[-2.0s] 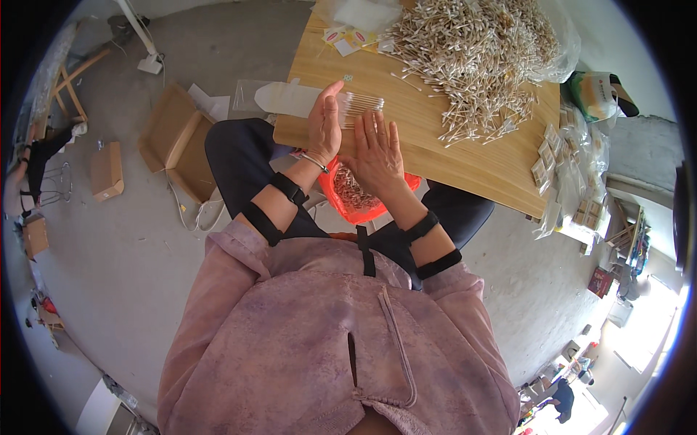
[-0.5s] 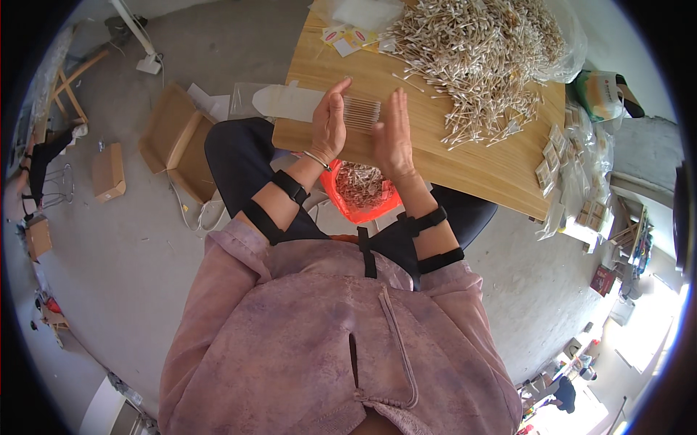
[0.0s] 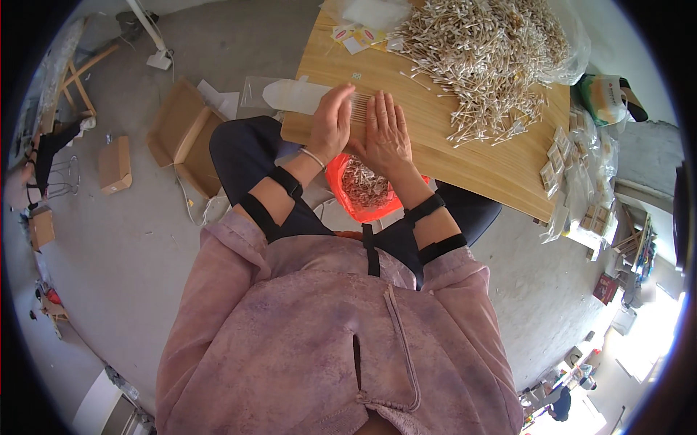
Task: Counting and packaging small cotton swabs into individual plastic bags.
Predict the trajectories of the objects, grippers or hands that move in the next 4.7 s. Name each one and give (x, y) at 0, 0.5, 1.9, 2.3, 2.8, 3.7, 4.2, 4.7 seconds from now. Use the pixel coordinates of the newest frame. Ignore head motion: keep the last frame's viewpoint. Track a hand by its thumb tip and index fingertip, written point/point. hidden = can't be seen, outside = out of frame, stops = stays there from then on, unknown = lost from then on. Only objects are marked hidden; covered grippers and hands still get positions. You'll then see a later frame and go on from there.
bunch of cotton swabs: (359, 108) (362, 106) (362, 102) (363, 101) (363, 101) (364, 105) (360, 108) (342, 106)
left hand: (345, 100)/(350, 87) (366, 146)/(363, 121) (375, 141)/(363, 108) (377, 136)/(364, 103) (376, 138)/(363, 105) (357, 118)/(363, 94) (352, 116)/(358, 97) (337, 98)/(333, 77)
right hand: (349, 140)/(374, 99) (361, 137)/(374, 98) (361, 133)/(374, 98) (359, 130)/(373, 98) unknown

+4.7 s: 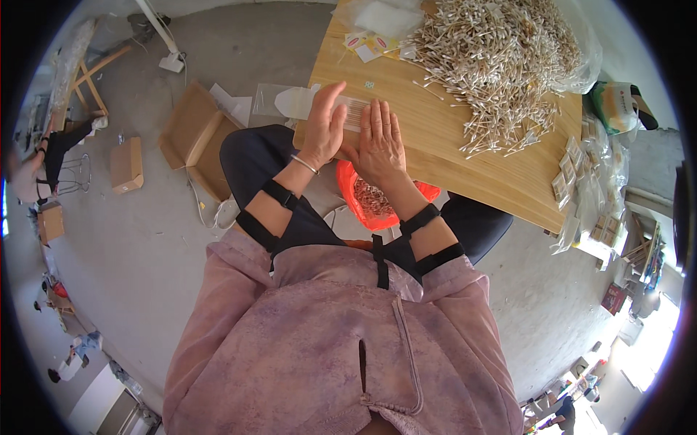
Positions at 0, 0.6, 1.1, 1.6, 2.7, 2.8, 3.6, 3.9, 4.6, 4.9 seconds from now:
bunch of cotton swabs: (355, 114) (351, 114) (349, 115) (347, 114) (325, 108) (324, 108) (305, 107) (296, 108) (300, 109) (310, 110)
small clear plastic bag: (279, 101) (279, 101) (279, 101) (279, 101) (294, 103) (294, 104) (292, 103) (291, 108) (291, 110) (305, 109)
left hand: (350, 107)/(346, 85) (329, 93)/(342, 79) (328, 93)/(343, 81) (332, 96)/(348, 89) (300, 114)/(299, 76) (295, 118)/(297, 75) (300, 116)/(307, 89) (281, 82)/(290, 92) (297, 91)/(297, 103) (301, 91)/(297, 104)

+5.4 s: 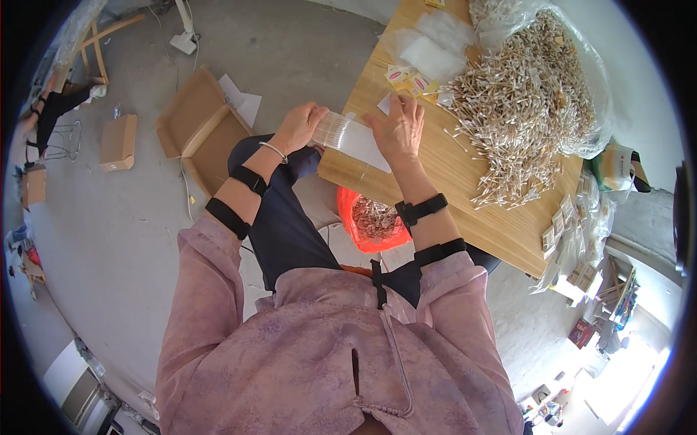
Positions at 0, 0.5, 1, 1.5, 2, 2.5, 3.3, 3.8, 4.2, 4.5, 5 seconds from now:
yellow label card with white back: (388, 104) (387, 104) (388, 102) (383, 114) (377, 155) (367, 164) (362, 185) (364, 178) (350, 129) (344, 126) (334, 124)
right hand: (370, 117)/(391, 97) (376, 114)/(388, 107) (386, 110)/(390, 109) (393, 114)/(388, 116) (381, 151)/(377, 123) (372, 177)/(372, 158) (369, 190)/(371, 171) (369, 176)/(373, 171) (359, 128)/(364, 129) (354, 127)/(357, 127) (338, 125)/(347, 122)

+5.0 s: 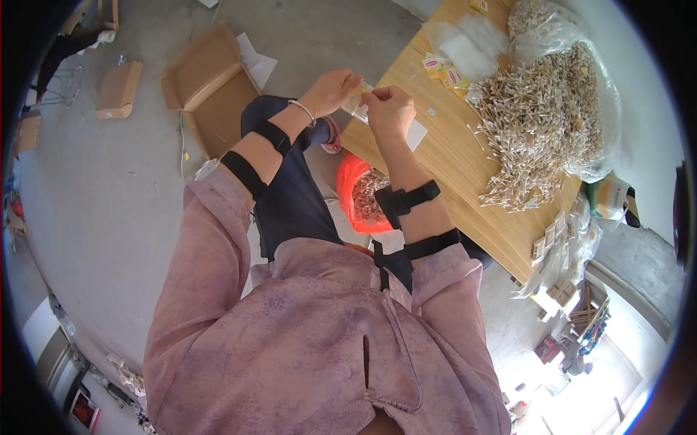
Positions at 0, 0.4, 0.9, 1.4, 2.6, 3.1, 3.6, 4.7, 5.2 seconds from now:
bunch of cotton swabs: hidden hidden hidden hidden (445, 153) (446, 137) (439, 140) (436, 143) (430, 145)
left hand: (362, 79)/(350, 88) (361, 77)/(350, 89) (355, 77)/(343, 88) (344, 72)/(334, 80) (427, 162)/(446, 144) (414, 155)/(425, 136) (414, 155)/(431, 136) (412, 134)/(425, 113) (404, 117)/(417, 105)
right hand: (364, 99)/(373, 98) (364, 100)/(377, 95) (371, 99)/(375, 92) (372, 106)/(374, 95) (446, 165)/(451, 153) (458, 164)/(478, 154) (447, 150)/(458, 137) (433, 202)/(434, 204) (433, 168)/(440, 158)

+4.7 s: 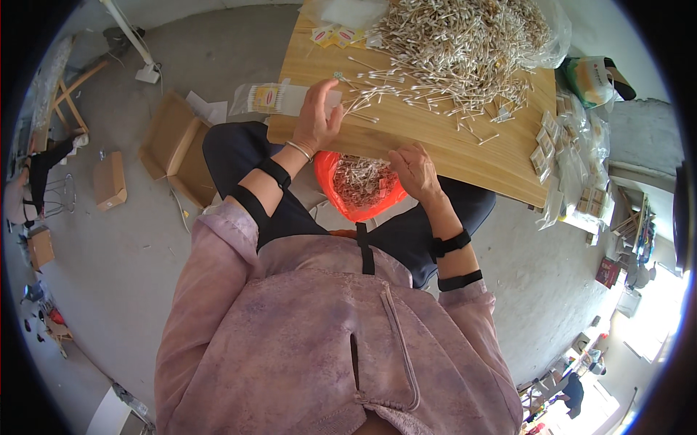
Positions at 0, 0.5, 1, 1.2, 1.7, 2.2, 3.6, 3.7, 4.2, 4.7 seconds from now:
bunch of cotton swabs: (363, 102) (358, 107) (354, 110) (356, 107) (362, 114) (360, 114) (357, 114) stops
left hand: (338, 106)/(336, 82) (324, 95)/(328, 79) (349, 121)/(347, 110) (349, 120)/(349, 114) (355, 122)/(354, 111) (363, 130)/(351, 93) (336, 94)/(338, 77) (338, 94)/(344, 77) (323, 87)/(331, 73) (327, 88)/(335, 76)
right hand: (392, 160)/(396, 162) (376, 128)/(378, 114) (367, 117)/(363, 105) (376, 96)/(374, 89) (398, 89)/(400, 87) (375, 117)/(379, 116) (381, 109)/(382, 94) (368, 111)/(370, 91) (370, 114)/(369, 103) (370, 97)/(372, 92)

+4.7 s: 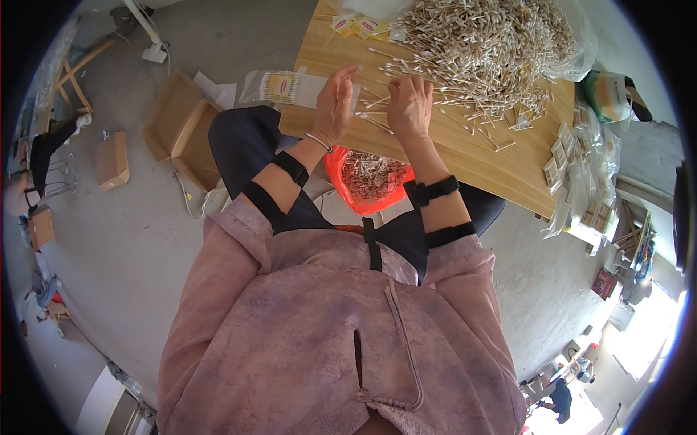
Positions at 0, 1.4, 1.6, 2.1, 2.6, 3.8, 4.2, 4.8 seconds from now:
right hand: (390, 91)/(392, 86) (387, 122)/(387, 112) (389, 117)/(391, 113) (379, 125)/(397, 93) (359, 122)/(377, 92) (370, 103)/(373, 98) (379, 101)/(381, 96) (378, 103)/(378, 98)

